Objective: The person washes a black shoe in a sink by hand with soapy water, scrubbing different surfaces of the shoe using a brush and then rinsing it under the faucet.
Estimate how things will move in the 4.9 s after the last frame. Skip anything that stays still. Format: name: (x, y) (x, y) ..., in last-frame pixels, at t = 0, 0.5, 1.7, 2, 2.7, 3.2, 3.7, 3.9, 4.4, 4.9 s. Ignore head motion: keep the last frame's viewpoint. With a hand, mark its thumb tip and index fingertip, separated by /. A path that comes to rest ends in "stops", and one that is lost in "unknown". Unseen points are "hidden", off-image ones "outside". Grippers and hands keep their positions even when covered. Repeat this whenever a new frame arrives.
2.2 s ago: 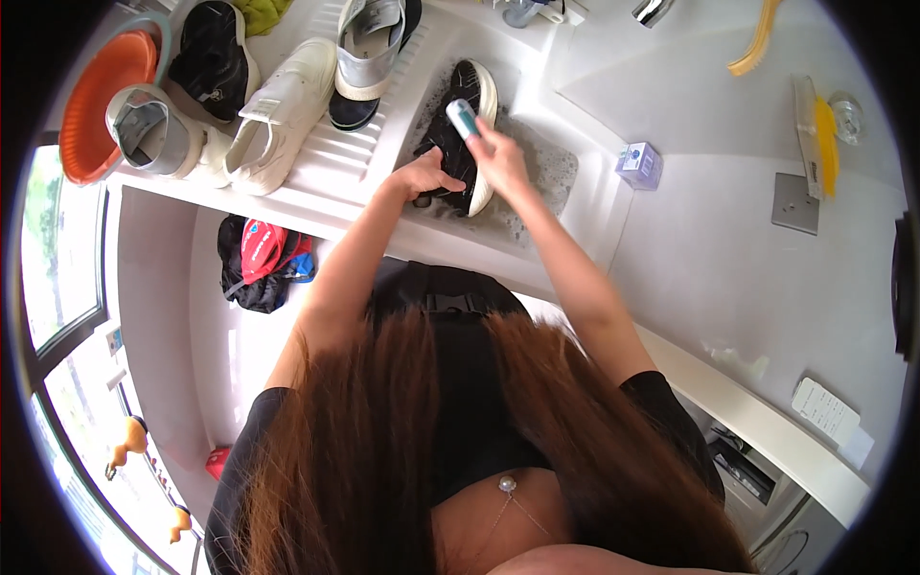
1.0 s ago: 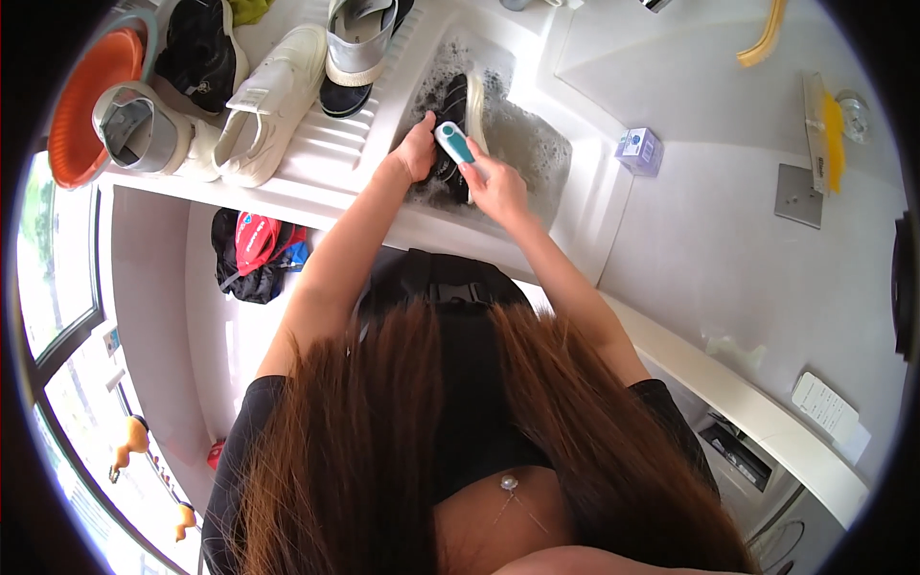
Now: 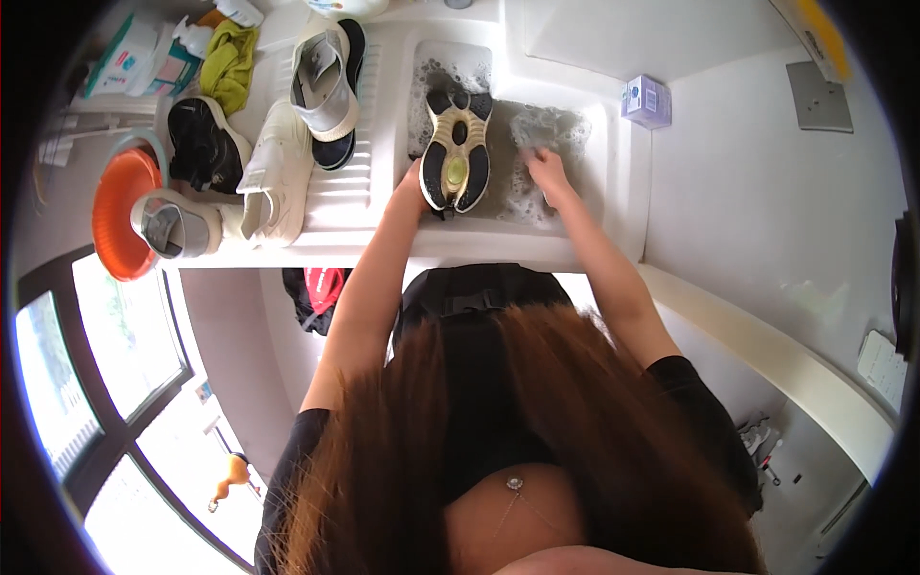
black sneaker with white sole: (457, 148) (445, 165) (448, 162) (443, 153) (450, 155) (450, 137) (453, 136) (466, 130) (440, 131) (454, 160)
teal and white scrub brush: (529, 155) (440, 138) (435, 115) (441, 164) (460, 103) (480, 106) (475, 109) (485, 103) (477, 104) (497, 136)
left hand: (447, 145)/(467, 147) (444, 155)/(462, 153) (441, 143)/(464, 147) (443, 151)/(459, 154) (445, 147)/(466, 147) (471, 179)/(426, 131) (475, 166)/(456, 160) (465, 165)/(455, 168) (466, 186)/(421, 130) (444, 180)/(425, 155)
right hand: (526, 150)/(533, 145) (457, 153)/(454, 135) (437, 128)/(449, 116) (456, 179)/(456, 161) (460, 119)/(469, 104) (465, 131)/(494, 105) (472, 127)/(486, 125) (466, 134)/(476, 131) (472, 124)/(479, 131) (508, 147)/(510, 143)

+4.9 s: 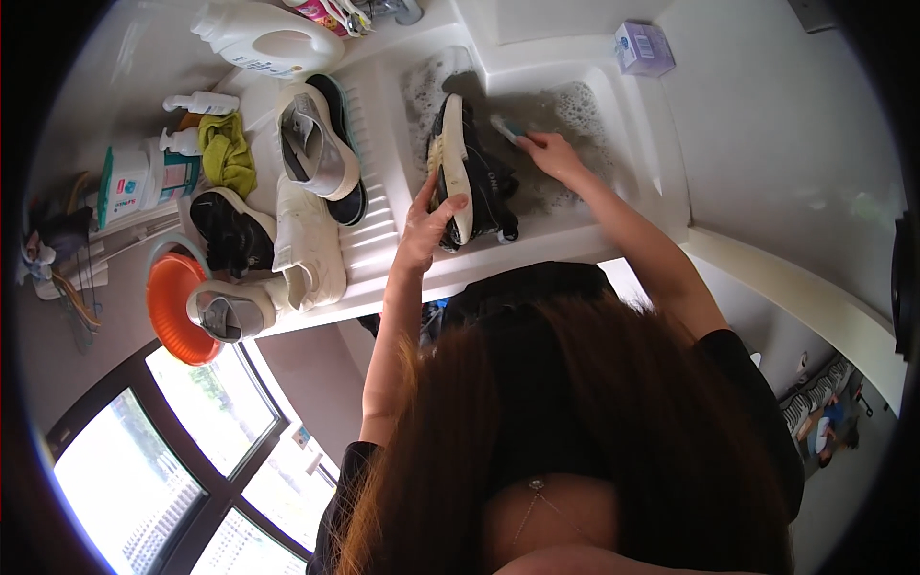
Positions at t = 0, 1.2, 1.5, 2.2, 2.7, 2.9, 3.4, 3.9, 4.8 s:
black sneaker with white sole: (469, 172) (476, 193) (476, 194) (475, 193) (476, 187) (480, 183) (478, 187) (470, 174) (464, 171)
teal and white scrub brush: (509, 131) (487, 121) (467, 127) (456, 179) (527, 127) (511, 132) (456, 149) (498, 135) (492, 145)
left hand: (462, 198)/(441, 174) (451, 207)/(454, 194) (447, 204)/(455, 198) (448, 208)/(454, 194) (445, 195)/(449, 194) (438, 185)/(460, 184) (434, 187)/(450, 184) (415, 174)/(459, 168) (431, 182)/(451, 177)
right hand: (523, 139)/(525, 133) (485, 123)/(495, 127) (476, 138)/(484, 133) (478, 194)/(477, 174) (526, 139)/(533, 123) (521, 146)/(524, 145) (472, 164)/(474, 144) (513, 148)/(516, 129) (471, 152)/(480, 161)

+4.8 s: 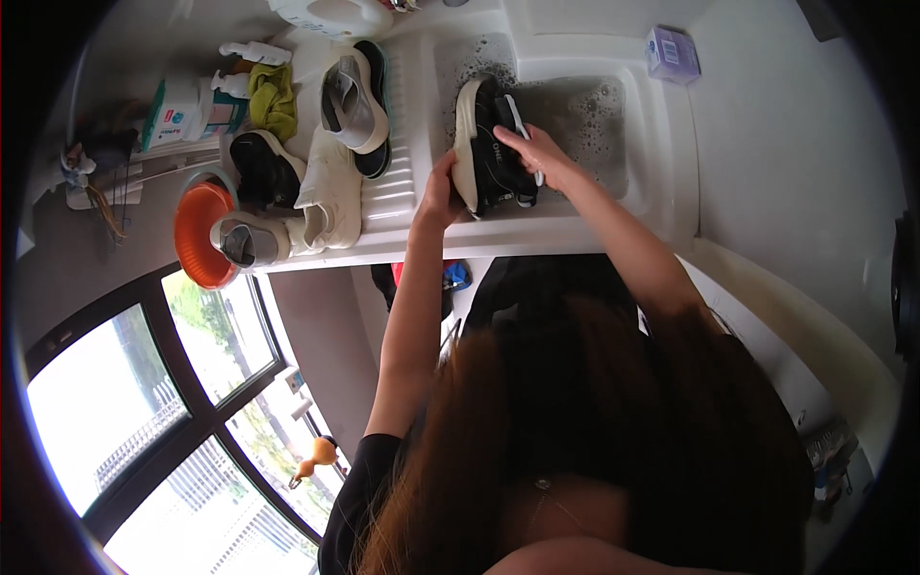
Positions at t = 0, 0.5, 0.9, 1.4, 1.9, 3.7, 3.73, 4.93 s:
black sneaker with white sole: (489, 147) (472, 153) (472, 159) (479, 161) (475, 161) (465, 135) (460, 136) (437, 156)
teal and white scrub brush: (519, 126) (557, 109) (460, 142) (505, 102) (470, 134) (509, 109) (507, 110) (462, 117)
left hand: (455, 151)/(476, 150) (457, 168)/(451, 154) (451, 170)/(452, 163) (458, 167)/(458, 165) (451, 158)/(460, 154) (457, 113)/(479, 103) (462, 115)/(479, 106) (405, 141)/(447, 120)
right hand: (496, 129)/(506, 141) (555, 125)/(570, 112) (485, 153)/(477, 132) (507, 109)/(512, 107) (486, 147)/(481, 129) (515, 135)/(522, 125) (518, 136)/(525, 125) (481, 132)/(484, 108)

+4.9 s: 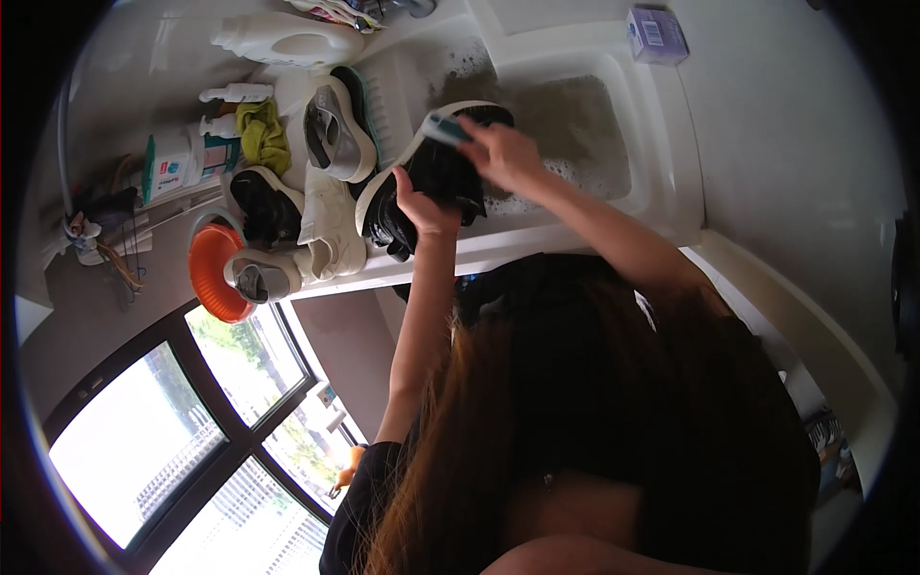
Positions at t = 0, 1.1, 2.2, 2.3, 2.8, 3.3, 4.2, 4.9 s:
black sneaker with white sole: (428, 175) (433, 174) (446, 181) (447, 184) (432, 182) (431, 179) (431, 173) (452, 185)
teal and white scrub brush: (448, 131) (514, 95) (466, 125) (496, 103) (512, 119) (434, 142) (468, 114) (552, 110)
left hand: (395, 165)/(433, 137) (466, 147)/(482, 129) (496, 148)/(496, 140) (502, 149)/(504, 133) (426, 140)/(460, 119) (460, 154)/(450, 148) (463, 143)/(466, 123) (466, 156)/(479, 142)
right hand: (470, 144)/(469, 119) (509, 108)/(519, 112) (476, 143)/(476, 113) (507, 119)/(508, 93) (514, 139)/(521, 122) (452, 161)/(443, 129) (477, 143)/(481, 109) (554, 128)/(560, 101)

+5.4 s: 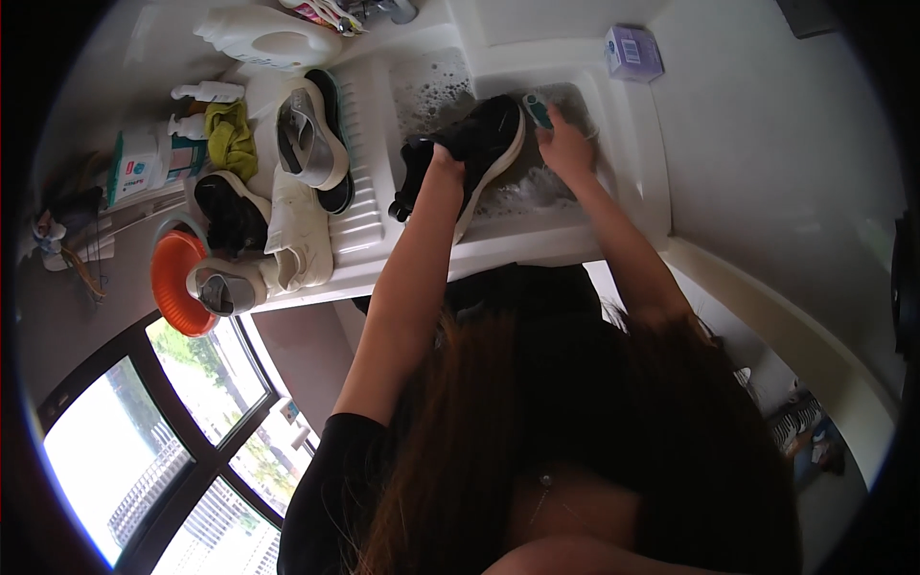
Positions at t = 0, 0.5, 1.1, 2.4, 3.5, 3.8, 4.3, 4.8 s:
black sneaker with white sole: (466, 161) (484, 161) hidden hidden hidden (431, 182) (457, 133) (469, 122)
teal and white scrub brush: (538, 112) (464, 151) (510, 150) (521, 108) (434, 108) (472, 102) (468, 114) (505, 132)
left hand: (455, 108)/(473, 96) (475, 119)/(493, 112) unknown
right hand: (540, 134)/(548, 107) (475, 168)/(485, 145) (514, 148)/(520, 141) (522, 127)/(531, 103) (441, 120)/(446, 97) (471, 117)/(480, 95) (499, 132)/(492, 107) (526, 143)/(519, 127)

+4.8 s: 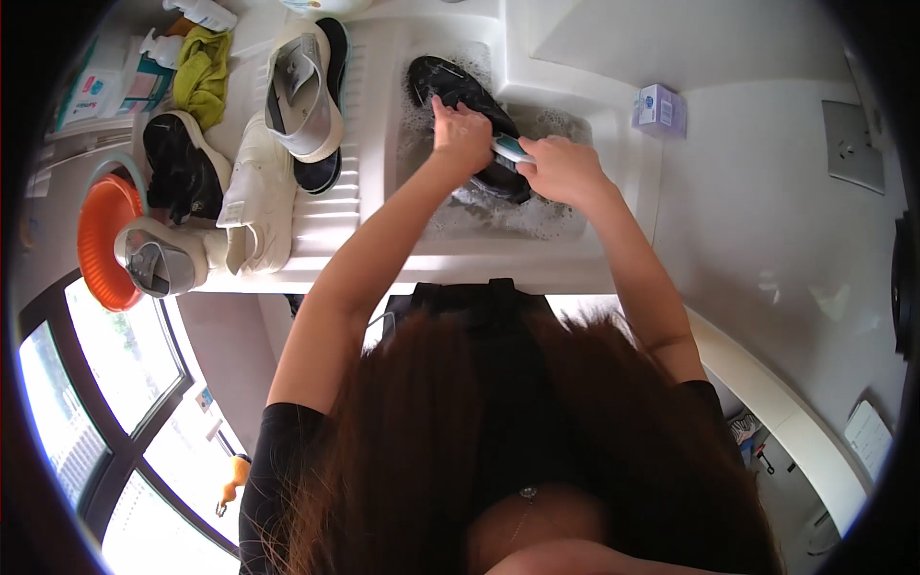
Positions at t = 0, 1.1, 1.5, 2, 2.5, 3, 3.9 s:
black sneaker with white sole: (469, 126) (484, 170) (491, 175) (485, 169) (459, 157) (445, 159) (441, 159)
teal and white scrub brush: (512, 149) (513, 172) (513, 180) (521, 171) (528, 163) (534, 156) (423, 182)
left hand: (477, 140)/(469, 126) (462, 112)/(453, 109) (449, 114)/(445, 117) (452, 114)/(445, 110) (425, 153)/(447, 155) (458, 183)/(438, 142) (443, 228)/(366, 162)
right hand: (532, 167)/(526, 148) (486, 148)/(477, 145) (537, 184)/(540, 191) (480, 152)/(480, 155) (488, 138)/(486, 149) (550, 182)/(551, 156) (454, 202)/(449, 183)

